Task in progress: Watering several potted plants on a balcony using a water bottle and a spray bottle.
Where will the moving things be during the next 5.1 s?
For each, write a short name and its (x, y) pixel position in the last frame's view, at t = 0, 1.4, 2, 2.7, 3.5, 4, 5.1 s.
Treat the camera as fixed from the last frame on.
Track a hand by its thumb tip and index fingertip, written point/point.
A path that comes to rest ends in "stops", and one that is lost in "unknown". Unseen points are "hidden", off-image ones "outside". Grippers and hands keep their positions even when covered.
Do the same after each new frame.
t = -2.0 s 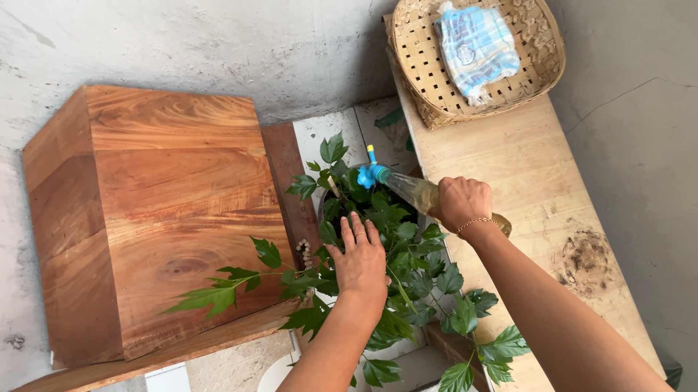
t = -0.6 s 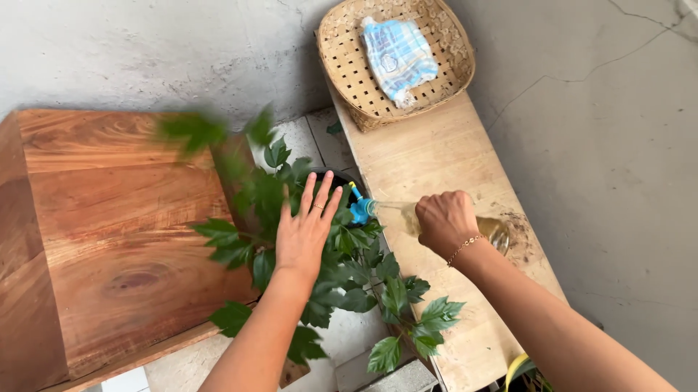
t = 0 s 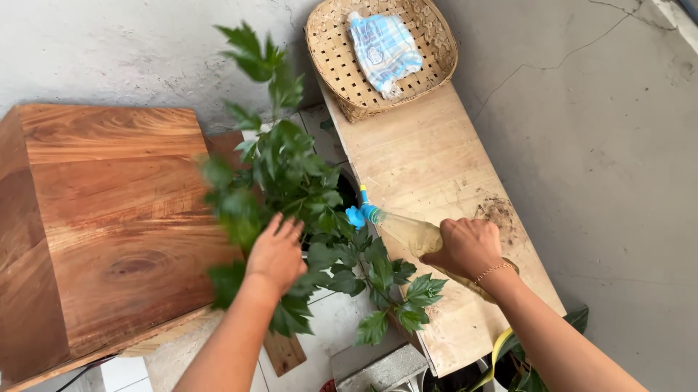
clear water bottle with blue sprinkler cap: (436, 244) (404, 259) (392, 259) (375, 255) (415, 244) (435, 245) (420, 175)
left hand: (303, 270)/(292, 246) (277, 261)/(277, 229) (256, 254)/(270, 215) (259, 244)/(270, 207) (262, 243)/(267, 212) (351, 248)/(332, 244) (289, 194)/(275, 154)
right hand: (421, 262)/(454, 250) (402, 280)/(417, 255) (393, 275)/(403, 255) (375, 269)/(384, 249) (420, 246)/(424, 239) (430, 264)/(451, 241) (430, 177)/(426, 158)

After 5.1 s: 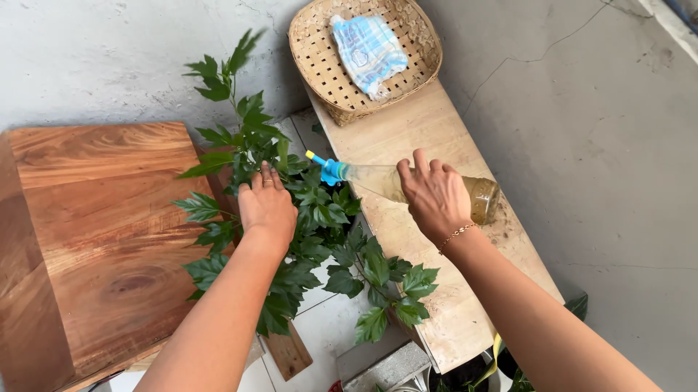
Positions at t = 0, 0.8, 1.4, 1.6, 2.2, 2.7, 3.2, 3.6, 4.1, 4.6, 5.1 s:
clear water bottle with blue sprinkler cap: (409, 185) (417, 185) (428, 219) (428, 208) (412, 199) (323, 191) (351, 196) (357, 193) (360, 187) (364, 182) (374, 195)
left hand: (285, 208)/(270, 170) (282, 210)/(267, 190) (279, 216)/(268, 184) (289, 210)/(283, 171) (254, 200)/(199, 165) (332, 251)/(311, 225) (307, 260)/(293, 229) (315, 262)/(278, 221) (330, 264)/(286, 210) (373, 256)/(349, 220) (345, 287)/(323, 238)
right hand: (419, 187)/(415, 168) (424, 185)/(422, 172) (432, 211)/(435, 215) (436, 209)/(437, 197) (408, 234)/(417, 182) (325, 226)/(329, 178) (357, 196)/(361, 198) (359, 205)/(367, 195) (358, 203)/(368, 186) (366, 180)/(367, 172) (373, 190)/(375, 192)

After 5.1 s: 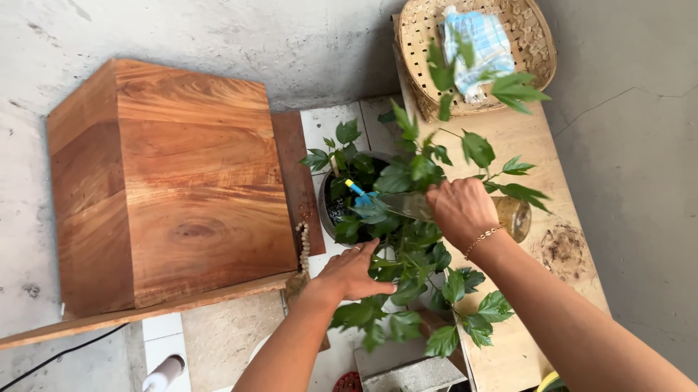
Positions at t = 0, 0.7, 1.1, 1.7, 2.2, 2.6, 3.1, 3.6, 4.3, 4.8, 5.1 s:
clear water bottle with blue sprinkler cap: (442, 208) (451, 194) (450, 204) (456, 217) (469, 212) (469, 218) (472, 218) (474, 218) (468, 198) (472, 200) (478, 210)
left hand: (390, 293)/(372, 237) (391, 272)/(382, 248) (381, 268)/(368, 254) (334, 273)/(342, 243) (317, 254)/(327, 224) (360, 217)/(365, 190) (410, 284)/(393, 251) (400, 276)/(383, 246) (391, 267)/(373, 238) (385, 261)/(368, 235) (382, 262)/(365, 235)
right hand: (443, 202)/(444, 204) (446, 209)/(468, 194) (449, 209)/(458, 202) (462, 214)/(466, 217) (475, 218)/(478, 199) (477, 211)/(478, 208) (478, 208)/(482, 215) (478, 209)/(480, 217) (468, 186)/(475, 184) (476, 191)/(479, 191) (479, 204)/(487, 212)

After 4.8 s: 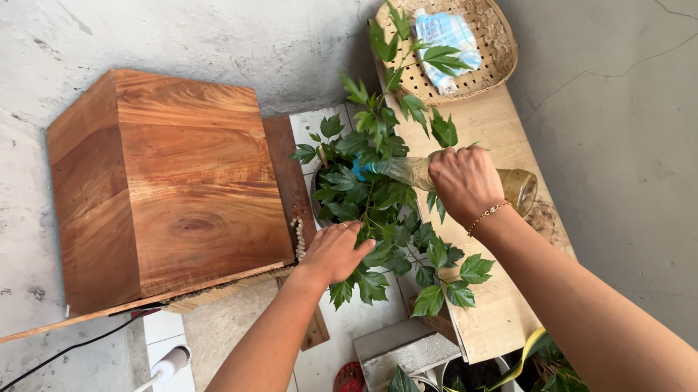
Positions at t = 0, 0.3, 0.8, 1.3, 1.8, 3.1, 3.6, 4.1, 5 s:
clear water bottle with blue sprinkler cap: (445, 179) (450, 186) (448, 196) (434, 198) (455, 197) outside outside hidden hidden
left hand: (372, 241)/(356, 221) (369, 242)/(353, 221) (369, 242)/(355, 221) (356, 241)/(343, 218) (345, 233)/(330, 202) outside unknown
right hand: (447, 170)/(451, 170) (451, 180)/(458, 187) (449, 196)/(458, 202) (428, 225)/(450, 198) (450, 217)/(474, 200) outside outside unknown

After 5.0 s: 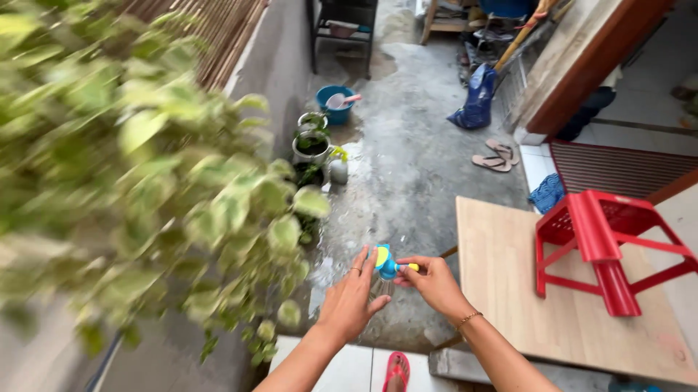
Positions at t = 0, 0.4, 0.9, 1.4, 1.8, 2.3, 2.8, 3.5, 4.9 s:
clear water bottle with blue sprinkler cap: (383, 281) (398, 213) (389, 156) (391, 128) (391, 116) (381, 117) (370, 141) (356, 169) (361, 153)
white spray bottle with yellow trigger: (338, 168) (338, 168) (338, 168) (338, 168) (338, 168) (338, 168) (338, 168) (351, 185) (356, 180)
left hand: (388, 302)/(372, 249) (400, 214)/(387, 180) (371, 152)/(365, 128) (364, 128)/(362, 110) (361, 120)/(355, 106) (359, 131)/(350, 123) (359, 149)/(351, 147) (362, 186)/(356, 186) (365, 186)/(359, 184)
right hand: (403, 267)/(396, 263) (414, 202)/(408, 203) (402, 147)/(397, 148) (403, 123)/(398, 127) (401, 111)/(396, 115) (393, 112)/(389, 117) (381, 137)/(377, 140) (368, 167)/(363, 169) (373, 178)/(352, 170)

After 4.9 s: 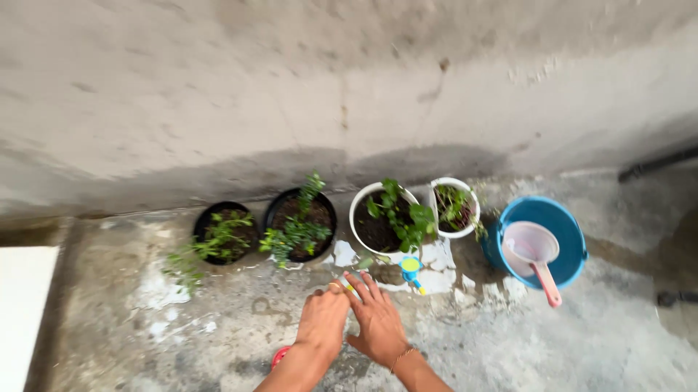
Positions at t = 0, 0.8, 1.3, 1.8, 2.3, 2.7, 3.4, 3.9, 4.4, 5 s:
white spray bottle with yellow trigger: (345, 289) outside hidden hidden hidden hidden hidden hidden hidden hidden
left hand: (332, 321)/(336, 301) outside unknown
right hand: (351, 337)/(337, 280) outside unknown

